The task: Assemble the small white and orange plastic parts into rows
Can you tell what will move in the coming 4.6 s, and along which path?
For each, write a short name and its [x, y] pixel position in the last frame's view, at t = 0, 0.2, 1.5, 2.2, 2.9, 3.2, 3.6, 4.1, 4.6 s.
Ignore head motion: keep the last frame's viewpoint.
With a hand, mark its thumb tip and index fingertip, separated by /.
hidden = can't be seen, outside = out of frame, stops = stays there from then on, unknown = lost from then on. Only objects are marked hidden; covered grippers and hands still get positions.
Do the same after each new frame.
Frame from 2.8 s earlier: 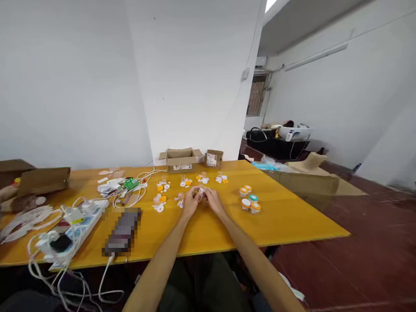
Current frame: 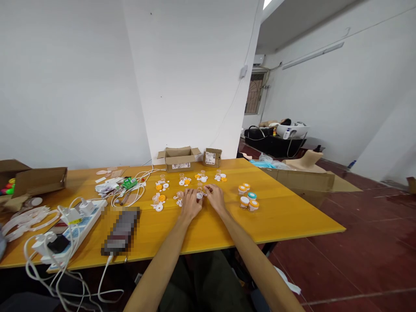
white plastic cap: [200, 196] [198, 194] [197, 195] [210, 186] stops
left hand: [199, 199]/[200, 196] [198, 196]/[200, 193] [196, 199]/[198, 192] [197, 200]/[200, 196] [200, 201]/[201, 200] [200, 200]/[201, 201] [193, 188]/[196, 189] [182, 187]/[183, 183] [189, 195]/[188, 193]
right hand: [203, 187]/[200, 190] [198, 189]/[196, 193] [195, 196]/[194, 195] [205, 182]/[207, 185] [214, 191]/[210, 192] [212, 192]/[204, 190] [208, 187]/[203, 187] [199, 195]/[196, 197] [197, 198]/[196, 200]

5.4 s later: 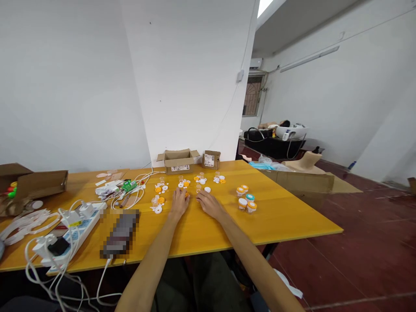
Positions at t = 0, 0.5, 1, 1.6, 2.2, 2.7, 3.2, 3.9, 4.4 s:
left hand: [187, 196]/[187, 195] [185, 196]/[185, 195] [185, 198]/[184, 195] [183, 197]/[183, 189] [183, 198]/[183, 188] [182, 197]/[182, 187] [181, 197]/[182, 189] [187, 201]/[190, 204] [190, 204]/[194, 200]

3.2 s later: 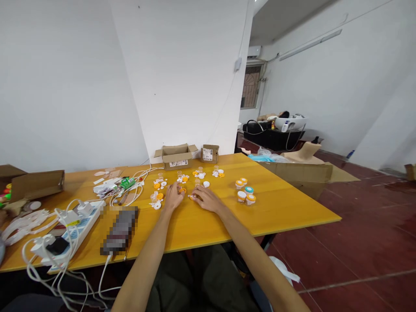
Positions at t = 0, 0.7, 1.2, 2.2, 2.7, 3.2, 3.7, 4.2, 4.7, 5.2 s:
left hand: [181, 192]/[181, 184] [186, 196]/[189, 199] [189, 199]/[193, 195] stops
right hand: [191, 198]/[190, 199] [193, 196]/[192, 197] [193, 198]/[191, 197] [195, 196]/[193, 197] [196, 194]/[195, 195] [198, 191]/[198, 193] [194, 196]/[193, 198] stops

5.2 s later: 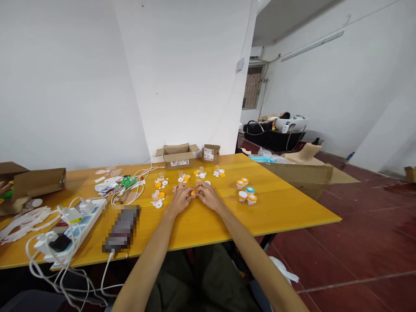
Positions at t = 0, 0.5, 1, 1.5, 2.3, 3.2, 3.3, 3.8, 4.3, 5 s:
orange plastic ring: [193, 193] [194, 194] [193, 189] [190, 184] [194, 194] stops
left hand: [193, 197]/[195, 193] [192, 196]/[195, 194] [192, 191]/[193, 188] [188, 187]/[189, 183] [193, 195]/[195, 194] [194, 194]/[195, 195] [194, 194]/[195, 195] stops
right hand: [195, 194]/[194, 196] [199, 190]/[198, 193] [202, 189]/[201, 192] [193, 195]/[191, 198] [197, 189]/[196, 191] [194, 191]/[194, 196] [194, 190]/[194, 196] [194, 192]/[194, 195] [200, 187]/[198, 190] [209, 191]/[205, 193]

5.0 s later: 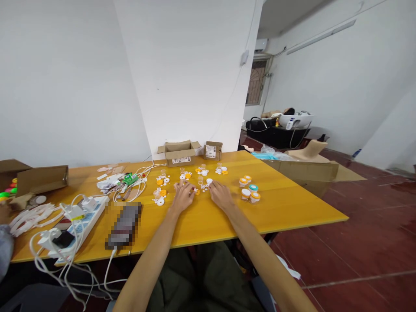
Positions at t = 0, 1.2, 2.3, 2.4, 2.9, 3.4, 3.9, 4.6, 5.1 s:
orange plastic ring: [196, 191] [196, 190] [200, 188] [205, 185] [215, 188] stops
small white plastic insert: [197, 196] [197, 196] [197, 196] [197, 196] [197, 196] [197, 196] [200, 191] [202, 187] [203, 187]
left hand: [192, 192]/[197, 191] [196, 192]/[199, 190] [198, 192]/[200, 188] [196, 189]/[198, 185] [177, 181]/[180, 177] [177, 180]/[180, 178] [179, 182]/[183, 180] [180, 183]/[184, 181] [177, 179]/[180, 178]
right hand: [211, 188]/[207, 190] [209, 184]/[206, 187] [202, 185]/[200, 187] [206, 182]/[205, 184] [220, 186]/[215, 186] [207, 184]/[205, 186] [194, 199]/[196, 199] [205, 191]/[201, 192] [205, 190]/[203, 192]

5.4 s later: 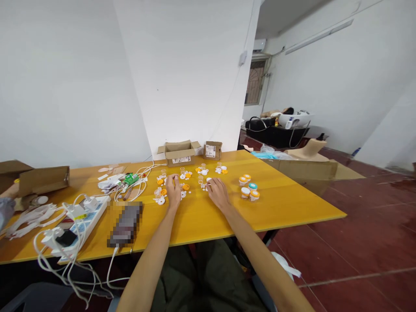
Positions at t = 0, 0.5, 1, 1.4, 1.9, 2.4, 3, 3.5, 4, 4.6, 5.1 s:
left hand: [175, 177]/[178, 177] [180, 180]/[179, 179] [171, 177]/[177, 179] [174, 177]/[180, 181] [178, 178]/[182, 184] [181, 179]/[183, 187] [181, 179]/[183, 187] [179, 179]/[181, 187] [184, 182]/[184, 183] stops
right hand: [206, 184]/[204, 187] [202, 185]/[200, 188] [180, 212]/[177, 209] [180, 208]/[180, 203] [189, 197]/[189, 196] [187, 196]/[185, 193] [186, 191]/[180, 189] [183, 190]/[178, 189] [189, 187]/[187, 182] [196, 185]/[196, 185] [203, 182]/[202, 181]

